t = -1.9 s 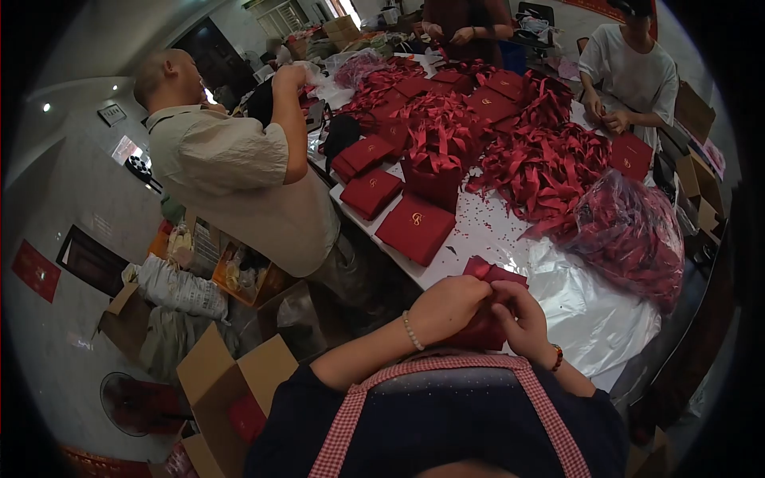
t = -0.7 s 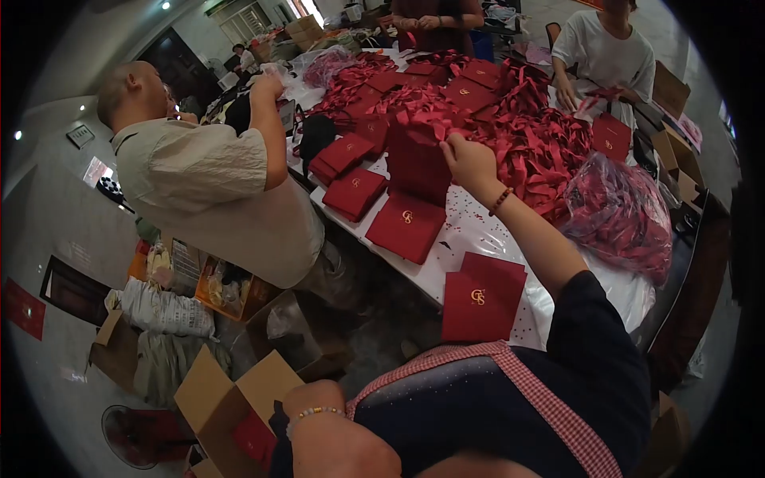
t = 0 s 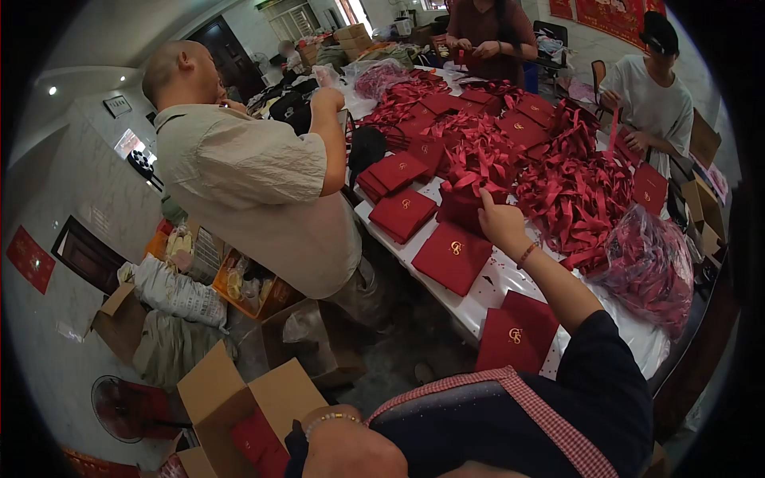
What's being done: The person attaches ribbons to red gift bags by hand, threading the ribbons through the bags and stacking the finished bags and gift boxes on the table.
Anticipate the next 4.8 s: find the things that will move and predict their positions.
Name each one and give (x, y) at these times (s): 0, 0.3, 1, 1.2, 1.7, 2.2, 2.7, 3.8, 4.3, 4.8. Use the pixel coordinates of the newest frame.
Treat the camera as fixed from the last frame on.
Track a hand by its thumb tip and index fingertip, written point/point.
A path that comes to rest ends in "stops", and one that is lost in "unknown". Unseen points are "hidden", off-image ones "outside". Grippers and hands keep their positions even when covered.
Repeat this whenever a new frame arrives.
red gift bag with gold logo: (510, 344) (510, 344) (528, 340) (529, 339) (527, 341) (528, 342) (538, 338) (520, 346) (524, 344) (526, 343)
stack of flat red gift bags: (528, 325) (528, 325) (530, 342) (531, 343) (530, 346) (538, 335) stops
red satin ribbon: hidden hidden hidden hidden (565, 264) (614, 240) (581, 319) (568, 333) stops
left hand: outside outside (517, 327)/(497, 302) (523, 331)/(510, 313) (513, 339)/(500, 306) (528, 326)/(521, 295) (523, 333)/(531, 309) (502, 329)/(511, 321) (511, 331)/(516, 320) (513, 331)/(518, 323)
right hand: (481, 211)/(484, 194) (490, 219)/(492, 199) (548, 334)/(565, 320) (541, 344)/(557, 326) (573, 262)/(570, 252) (616, 218)/(615, 216) (529, 341)/(527, 345) (516, 329)/(515, 334) (522, 325)/(524, 329) (520, 328)/(522, 330)

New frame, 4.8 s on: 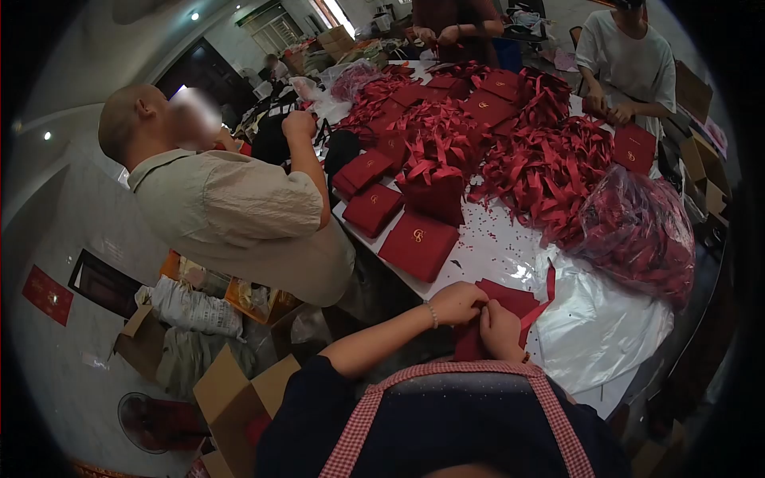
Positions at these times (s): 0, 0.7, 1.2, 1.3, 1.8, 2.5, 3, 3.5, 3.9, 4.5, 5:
red gift bag with gold logo: (486, 325) (487, 327) (487, 327) (484, 328) (488, 331) (495, 326) (497, 328) (495, 325) (492, 322) (490, 328) (543, 292)
red satin ribbon: (540, 308) (537, 304) (541, 303) (542, 304) (540, 300) (477, 277) (514, 321) (510, 319) (516, 329) (513, 328) (530, 258)
left hand: (476, 313)/(483, 304) (476, 307)/(481, 301) (481, 306)/(487, 307) (480, 298)/(485, 300) (474, 303)/(474, 304) (490, 304)/(494, 296) (510, 307)/(510, 295) (504, 318)/(511, 306) (512, 323)/(520, 316) (510, 319)/(507, 324) (473, 229)/(475, 217)
right hand: (484, 309)/(488, 312) (482, 306)/(487, 306) (490, 306)/(495, 300) (488, 306)/(495, 302) (480, 314)/(493, 308) (514, 327)/(518, 304) (529, 337)/(518, 337) (516, 320)/(516, 327) (523, 320)/(519, 331) (524, 323)/(526, 320) (568, 274)/(553, 281)

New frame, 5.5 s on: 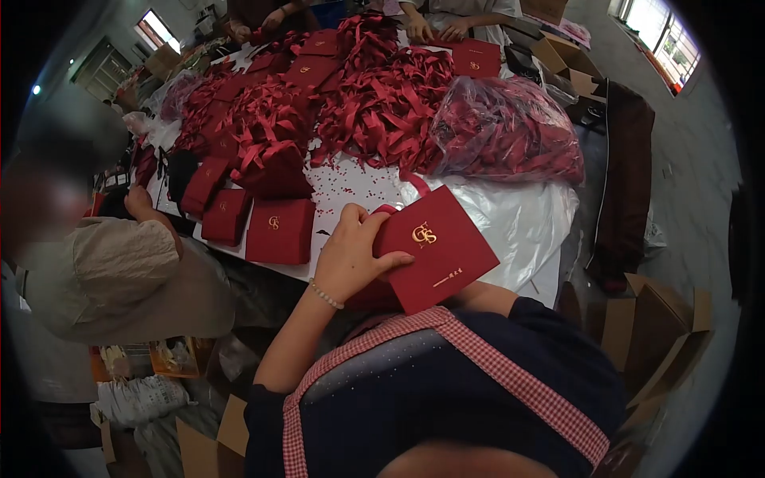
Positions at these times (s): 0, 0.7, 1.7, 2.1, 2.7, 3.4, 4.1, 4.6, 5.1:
red gift bag with gold logo: (433, 249) (364, 261) (381, 278) stops
red satin ribbon: hidden hidden (393, 231) (438, 239) (440, 246) (437, 250) (368, 256) (392, 274) (397, 283)
left hand: (400, 252)/(382, 214) (319, 253)/(315, 243) (344, 277)/(348, 262) (351, 277)/(356, 267) (356, 278)/(356, 269) (355, 274)/(359, 279) (353, 231)/(355, 218) (384, 251)/(384, 239) (394, 264)/(396, 253)
right hand: (427, 210)/(403, 208) (417, 171)/(419, 169) (390, 229)/(395, 225) (362, 267)/(370, 265) (359, 268)/(366, 265) (355, 289)/(369, 277) (380, 281)/(376, 247) (450, 249)/(431, 248) (403, 261)/(405, 274)

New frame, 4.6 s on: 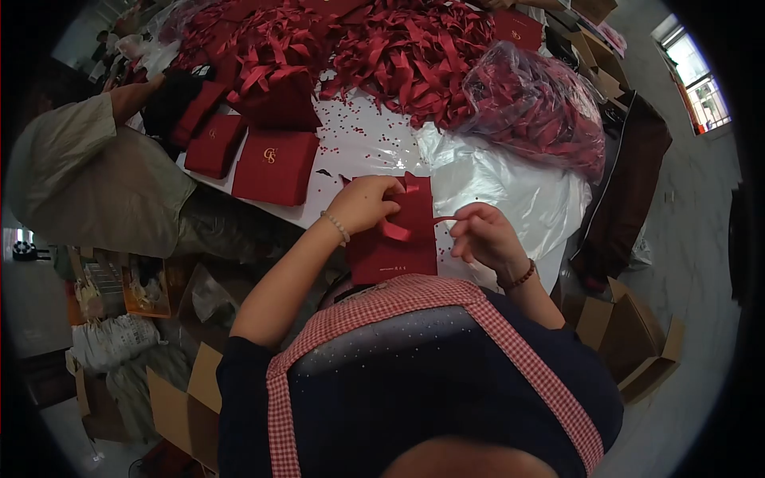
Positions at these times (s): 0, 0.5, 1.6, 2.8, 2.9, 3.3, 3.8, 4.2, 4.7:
red gift bag with gold logo: (392, 232) (389, 232) (379, 243) (205, 25) (212, 53) (203, 74) hidden hidden hidden
red gift bag with gold logo: (411, 206) (411, 206) (411, 206) (411, 206) (411, 206) (411, 206) (394, 215) (390, 214) (395, 210)
red satin ribbon: (404, 233) (407, 244) (407, 265) outside hidden hidden hidden hidden hidden
left hand: (397, 205)/(398, 192) (407, 222)/(410, 210) (407, 240)/(409, 246) (266, 229)/(267, 214) (261, 234)/(262, 221) (278, 240)/(279, 230) (382, 232)/(348, 197) stops
right hand: (477, 219)/(456, 213) (416, 219)/(416, 234) (426, 248)/(419, 237) (226, 2)/outside (222, 19)/(232, 17) (231, 21)/(232, 17) (418, 249)/(435, 236) (444, 134)/(444, 131) (433, 129)/(430, 124)

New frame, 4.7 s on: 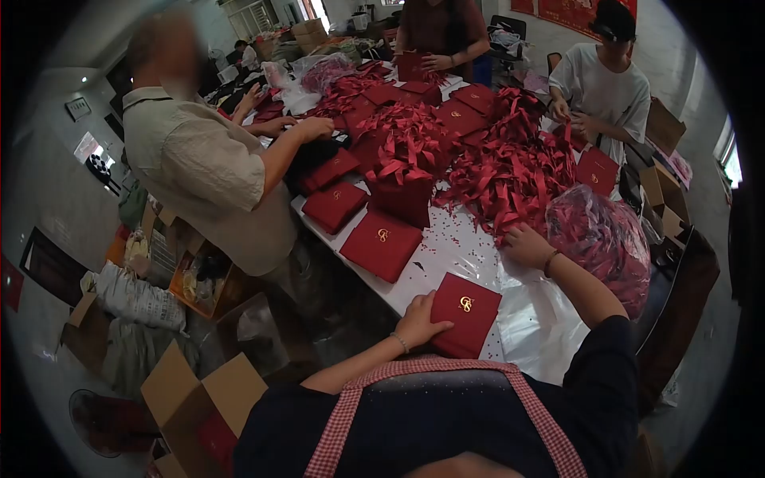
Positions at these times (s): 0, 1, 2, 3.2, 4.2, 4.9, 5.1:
red satin ribbon: (506, 235) (500, 306) (500, 324) (503, 321) (439, 283) (473, 304) (476, 321)
left hand: (451, 325)/(432, 290) (453, 298)/(460, 283) (433, 306)/(441, 299) (435, 308)/(444, 305) (439, 255)/(441, 247) (447, 300)/(445, 297) (465, 293)/(458, 287)
right hand: (512, 254)/(511, 250) (465, 299)/(464, 301) (453, 310)/(456, 312) (446, 304)/(452, 301) (438, 306)/(450, 299) (530, 341)/(516, 323) (521, 339)/(506, 328)

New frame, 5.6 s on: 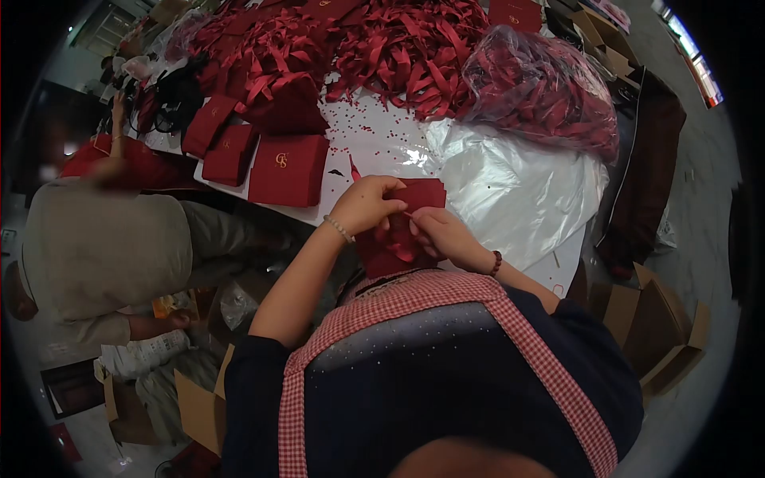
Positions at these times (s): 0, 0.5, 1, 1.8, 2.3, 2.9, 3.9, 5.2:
red gift bag with gold logo: (398, 229) (403, 225) (400, 220) (406, 226) (404, 225) (410, 203) (296, 235) (349, 217)
red satin ribbon: (400, 247) (410, 242) (411, 231) (413, 211) (414, 209) hidden hidden (335, 162)
left hand: (400, 208)/(402, 193) (410, 208)/(412, 190) (421, 218)/(425, 210) (392, 185)/(385, 183) (392, 185)/(395, 191) (344, 181)/(379, 173) (274, 227)/(261, 190) (312, 218)/(322, 183)
right hand: (414, 216)/(417, 235) (421, 206)/(426, 218) (429, 211)/(428, 226) (436, 233)/(445, 229) (444, 219)/(452, 216) (404, 200)/(402, 206) (196, 218)/(191, 225) (389, 108)/(389, 104)

